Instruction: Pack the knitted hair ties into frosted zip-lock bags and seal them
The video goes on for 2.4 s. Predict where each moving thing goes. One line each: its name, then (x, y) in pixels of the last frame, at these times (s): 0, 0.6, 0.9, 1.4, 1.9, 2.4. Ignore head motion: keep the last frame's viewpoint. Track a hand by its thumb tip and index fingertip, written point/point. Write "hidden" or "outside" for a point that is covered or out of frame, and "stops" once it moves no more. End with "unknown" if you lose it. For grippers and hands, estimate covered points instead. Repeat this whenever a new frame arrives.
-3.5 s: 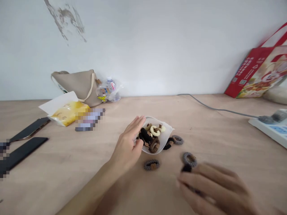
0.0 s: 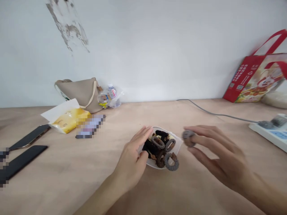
frosted zip-lock bag: (161, 148) (162, 156) (162, 147) (170, 147) (170, 162) (166, 180)
left hand: (142, 154)/(154, 129) (141, 135)/(149, 126) (134, 137)/(134, 141) (132, 147)/(135, 152) (132, 179)/(130, 148) (187, 211)/(172, 153)
right hand: (189, 148)/(184, 142) (183, 144)/(176, 140) (190, 135)/(183, 132) (142, 144)/(137, 148) (216, 169)/(203, 154) (173, 194)/(163, 163)

